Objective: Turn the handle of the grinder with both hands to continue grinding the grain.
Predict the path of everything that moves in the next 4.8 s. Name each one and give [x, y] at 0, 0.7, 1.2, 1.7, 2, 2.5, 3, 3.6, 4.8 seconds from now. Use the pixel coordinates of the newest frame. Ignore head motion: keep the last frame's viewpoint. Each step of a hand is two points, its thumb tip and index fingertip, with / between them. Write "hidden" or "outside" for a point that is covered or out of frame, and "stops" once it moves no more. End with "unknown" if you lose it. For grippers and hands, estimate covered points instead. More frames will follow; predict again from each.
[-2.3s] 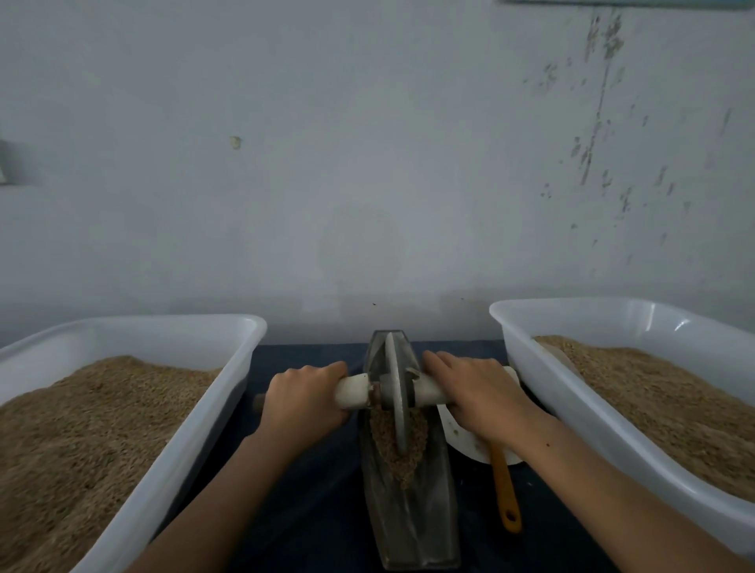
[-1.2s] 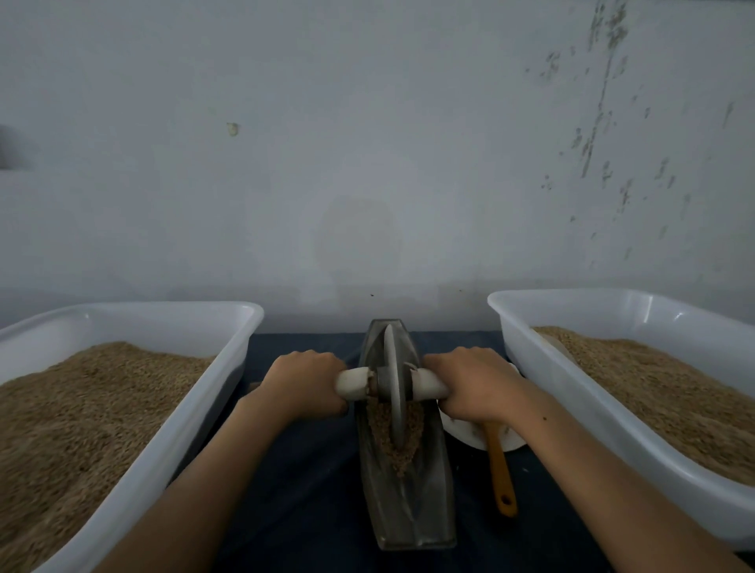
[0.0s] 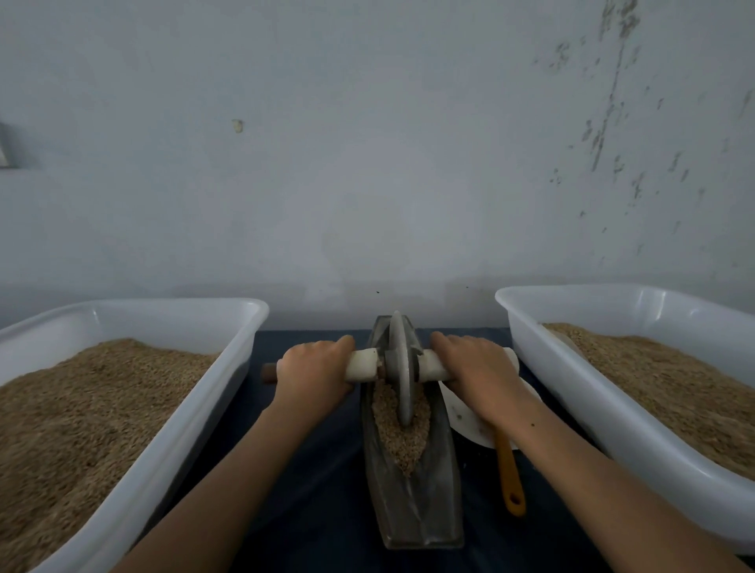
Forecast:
left hand: [356, 363]/[345, 348] [357, 360]/[346, 347] [350, 384]/[347, 364] [346, 388]/[347, 367] [350, 370]/[347, 353] [348, 395]/[347, 373] [349, 381]/[345, 363] [351, 361]/[345, 348] [345, 374]/[343, 360]
right hand: [436, 363]/[430, 349] [446, 364]/[442, 352] [451, 376]/[445, 370] [456, 383]/[444, 375] [446, 366]/[441, 362] [459, 386]/[441, 378] [445, 371]/[443, 366] [445, 364]/[445, 358] [450, 369]/[445, 364]

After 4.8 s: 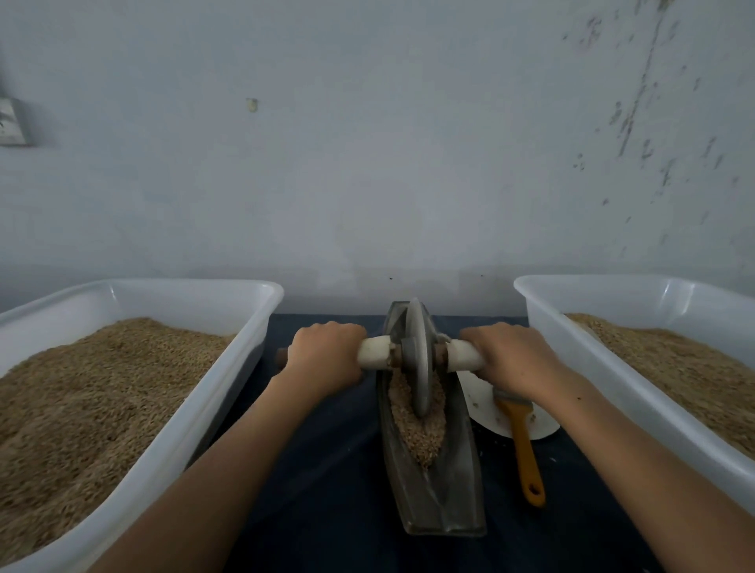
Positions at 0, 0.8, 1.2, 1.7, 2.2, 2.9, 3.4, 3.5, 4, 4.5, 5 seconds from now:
left hand: [361, 359]/[358, 344] [358, 347]/[354, 335] [357, 383]/[354, 360] [355, 376]/[353, 354] [360, 352]/[354, 341] [360, 350]/[356, 339] [360, 365]/[356, 349] [361, 356]/[357, 344] [356, 378]/[353, 356] [356, 380]/[352, 357] [358, 353]/[355, 339]
right hand: [467, 357]/[462, 352] [469, 347]/[468, 345] [476, 380]/[464, 368] [471, 370]/[465, 359] [459, 359]/[463, 345] [468, 351]/[466, 348] [472, 366]/[467, 357] [468, 356]/[467, 350] [479, 385]/[464, 368] [475, 376]/[463, 363] [468, 355]/[468, 351]

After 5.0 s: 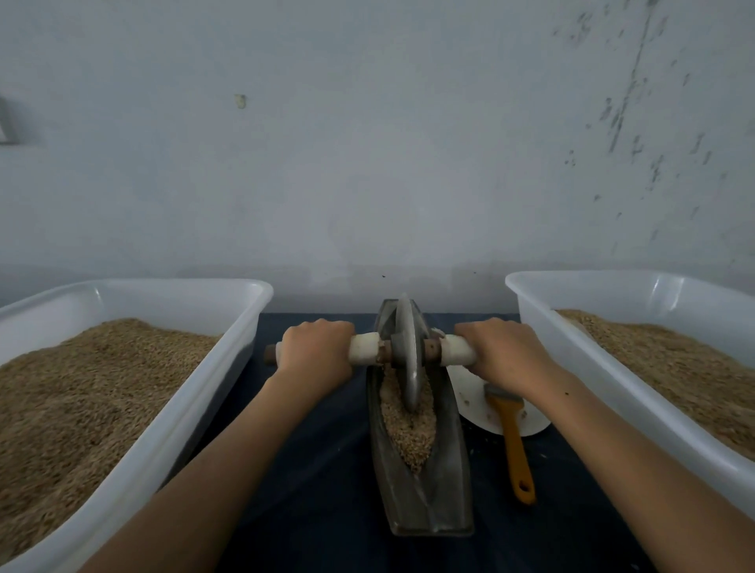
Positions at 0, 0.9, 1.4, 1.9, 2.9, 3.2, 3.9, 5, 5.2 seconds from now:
metal grinding wheel with white handles: [407, 348] [407, 362] [405, 350] [406, 351] [405, 357] [409, 361] stops
left hand: [348, 352]/[345, 338] [345, 381]/[342, 357] [349, 357]/[346, 342] [349, 354]/[348, 340] [346, 372]/[346, 351] [347, 376]/[346, 352] [348, 374]/[345, 351] [346, 386]/[341, 360] [346, 385]/[343, 359]
right hand: [459, 352]/[458, 348] [469, 380]/[455, 362] [458, 351]/[455, 345] [462, 356]/[457, 350] [466, 365]/[455, 354] [469, 380]/[455, 365] [467, 376]/[454, 364] [468, 381]/[453, 366] [467, 382]/[453, 369]

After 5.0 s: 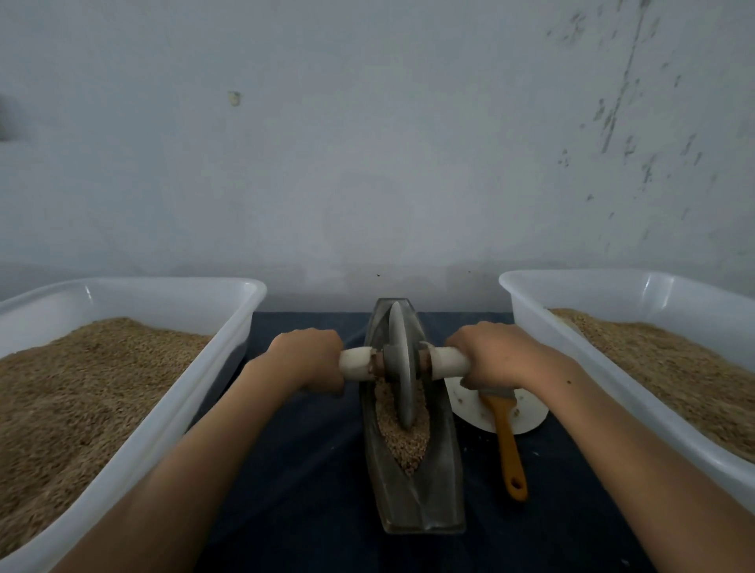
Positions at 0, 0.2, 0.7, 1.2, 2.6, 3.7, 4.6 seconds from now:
metal grinding wheel with white handles: [401, 363] [403, 363] [402, 364] [399, 351] [403, 350] [404, 359] [401, 347]
left hand: [339, 385]/[335, 359] [340, 384]/[337, 358] [341, 385]/[338, 358] [342, 360]/[341, 345] [343, 354]/[342, 340] [345, 369]/[343, 348] [346, 346]/[345, 335]
right hand: [461, 379]/[446, 365] [461, 380]/[446, 367] [461, 381]/[448, 364] [451, 353]/[444, 349] [450, 358]/[444, 352] [456, 372]/[445, 365] [449, 347]/[446, 346]

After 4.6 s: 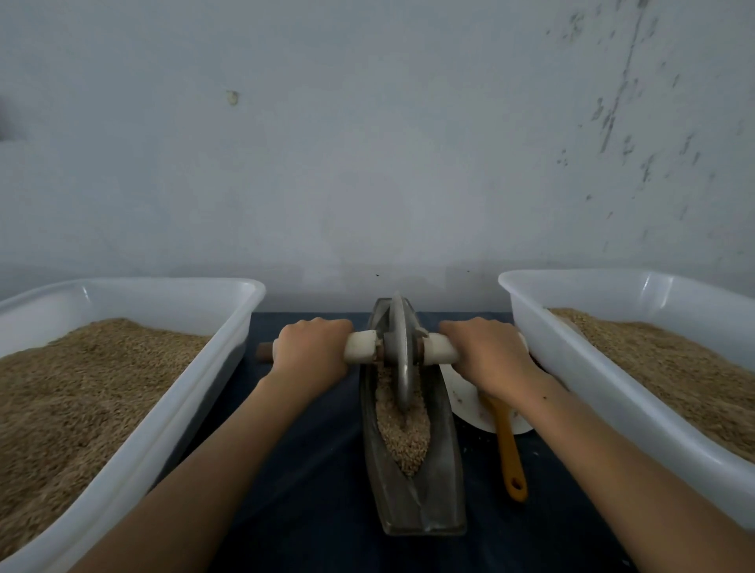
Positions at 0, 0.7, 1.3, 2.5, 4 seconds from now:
metal grinding wheel with white handles: [400, 347] [401, 347] [402, 353] [404, 366] [404, 364]
left hand: [345, 347]/[344, 335] [346, 345]/[345, 333] [345, 356]/[344, 341] [345, 382]/[346, 357] [347, 379]/[348, 356]
right hand: [449, 347]/[446, 346] [449, 351]/[445, 350] [453, 362]/[442, 355] [458, 397]/[443, 373] [456, 379]/[442, 366]

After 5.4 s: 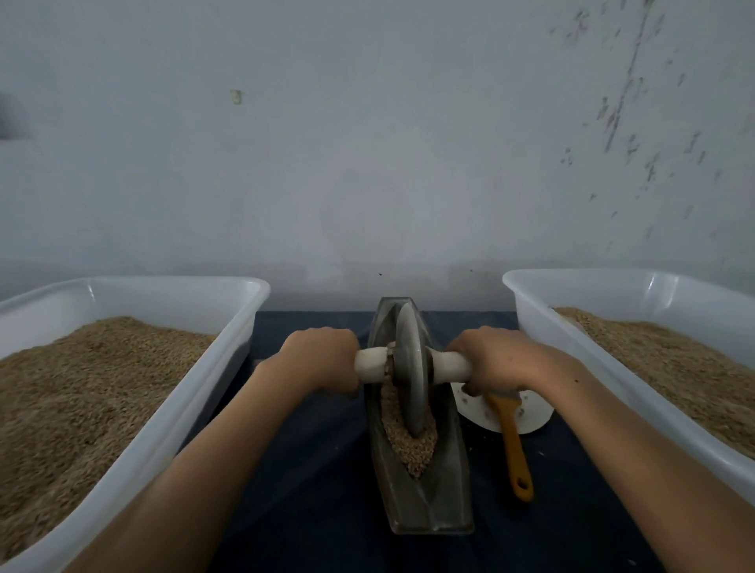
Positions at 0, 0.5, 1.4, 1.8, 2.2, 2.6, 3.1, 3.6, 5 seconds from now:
metal grinding wheel with white handles: [410, 365] [408, 363] [409, 362] [409, 354] [409, 359] [407, 361] [408, 349] [409, 356] [408, 361]
left hand: [354, 383]/[350, 358] [356, 379]/[352, 357] [357, 373]/[353, 353] [357, 356]/[356, 342] [363, 365]/[360, 347] [355, 374]/[358, 352] [363, 343]/[360, 329] [357, 364]/[359, 341] [350, 367]/[351, 346]
right hand: [463, 388]/[447, 370] [460, 384]/[443, 365] [460, 383]/[444, 368] [453, 358]/[445, 355] [456, 369]/[441, 359] [457, 378]/[442, 364] [449, 351]/[444, 349] [458, 368]/[445, 361] [460, 381]/[449, 367]

